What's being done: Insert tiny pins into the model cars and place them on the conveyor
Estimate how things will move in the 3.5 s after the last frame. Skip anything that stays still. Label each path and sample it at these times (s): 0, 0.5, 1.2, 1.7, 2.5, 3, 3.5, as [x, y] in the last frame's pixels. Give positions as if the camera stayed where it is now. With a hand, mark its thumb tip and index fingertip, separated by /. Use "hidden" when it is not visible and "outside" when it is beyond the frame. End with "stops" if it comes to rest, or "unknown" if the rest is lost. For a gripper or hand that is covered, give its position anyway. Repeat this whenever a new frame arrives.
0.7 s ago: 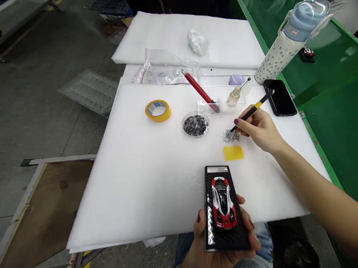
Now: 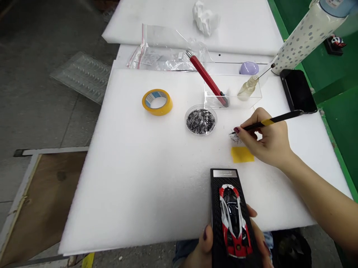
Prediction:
black tweezers with yellow band: [266, 123] [312, 172] [320, 203] [314, 165] [310, 164] [313, 195] [285, 187]
tiny black pin: hidden [252, 151] [260, 170] [261, 178] [260, 176] [257, 164] [248, 155]
left hand: [208, 225]/[255, 213] [207, 221]/[256, 214] [218, 223]/[250, 214] [213, 224]/[249, 216] [214, 221]/[249, 210] [215, 222]/[251, 214] [214, 225]/[250, 213]
right hand: [237, 129]/[244, 133] [273, 155]/[286, 167] [274, 170]/[283, 187] [277, 170]/[277, 171] [263, 165]/[276, 172] [270, 168]/[279, 178] [256, 161]/[262, 170]

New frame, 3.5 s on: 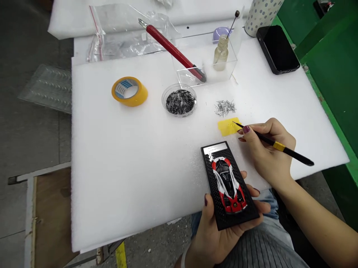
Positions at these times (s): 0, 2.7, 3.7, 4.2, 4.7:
black tweezers with yellow band: [274, 144] [321, 226] [314, 222] [312, 222] [325, 183]
red and white model car on black base: [229, 185] [243, 173] [242, 174] [241, 174] [233, 173]
left hand: [209, 191]/[242, 174] [229, 184]/[252, 164] [225, 185]/[256, 166] [220, 186]/[250, 165] [207, 179]/[238, 165]
right hand: [243, 127]/[250, 135] [262, 188]/[290, 211] [263, 192]/[278, 212] [262, 202]/[274, 209] [282, 163]/[261, 160]

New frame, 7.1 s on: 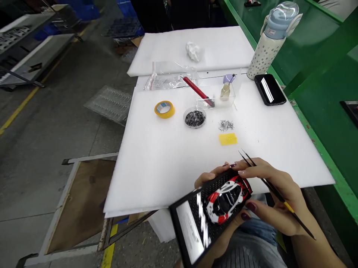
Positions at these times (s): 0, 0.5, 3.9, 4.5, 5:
black tweezers with yellow band: [279, 196] [289, 202] outside [300, 220] [297, 225]
red and white model car on black base: [219, 206] [226, 210] hidden hidden hidden
red and white model car on black base: [352, 112] [352, 112] outside [229, 189] [234, 192]
right hand: [244, 200]/[240, 177] [249, 207]/[249, 192] outside [259, 190]/[246, 188] [260, 194]/[249, 195]

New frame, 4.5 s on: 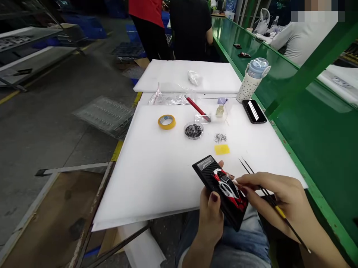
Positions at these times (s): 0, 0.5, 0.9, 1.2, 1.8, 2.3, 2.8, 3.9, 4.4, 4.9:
black tweezers with yellow band: [274, 203] [273, 208] [275, 210] [275, 211] [288, 206] [272, 198] [262, 200] [276, 192] [269, 193] [280, 205]
red and white model car on black base: [224, 188] [228, 191] [230, 191] [230, 190] [227, 192] [224, 190] [226, 193] [223, 192] [222, 191] [216, 187]
left hand: [212, 188]/[215, 164] [218, 189]/[224, 168] [218, 188]/[224, 166] [216, 189]/[222, 166] [208, 180]/[233, 169] [204, 177]/[228, 172] unknown
right hand: [246, 186]/[237, 184] [248, 189]/[239, 190] [249, 190]/[241, 190] [249, 191]/[241, 192] [254, 189]/[246, 187] [244, 185]/[234, 182] [236, 187]/[223, 190] [275, 187]/[240, 158] [243, 175]/[240, 166] [258, 193]/[238, 176]

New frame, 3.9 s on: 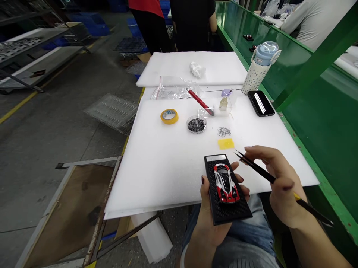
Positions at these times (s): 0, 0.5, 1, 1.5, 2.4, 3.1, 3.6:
black tweezers with yellow band: [284, 188] [276, 189] [288, 202] [294, 194] [276, 207] [287, 199] [274, 209]
red and white model car on black base: [226, 187] [225, 186] [219, 181] [219, 182] [225, 186] stops
left hand: [205, 171]/[233, 166] [205, 171]/[232, 163] [210, 168]/[235, 168] [206, 177]/[218, 163] [206, 174]/[226, 172] [205, 173]/[230, 170] [207, 173]/[229, 171]
right hand: [284, 183]/[245, 152] [247, 170]/[245, 160] [264, 188]/[242, 171] [275, 175]/[250, 165] [252, 199]/[229, 181] [271, 185]/[244, 170] [251, 202]/[230, 182]

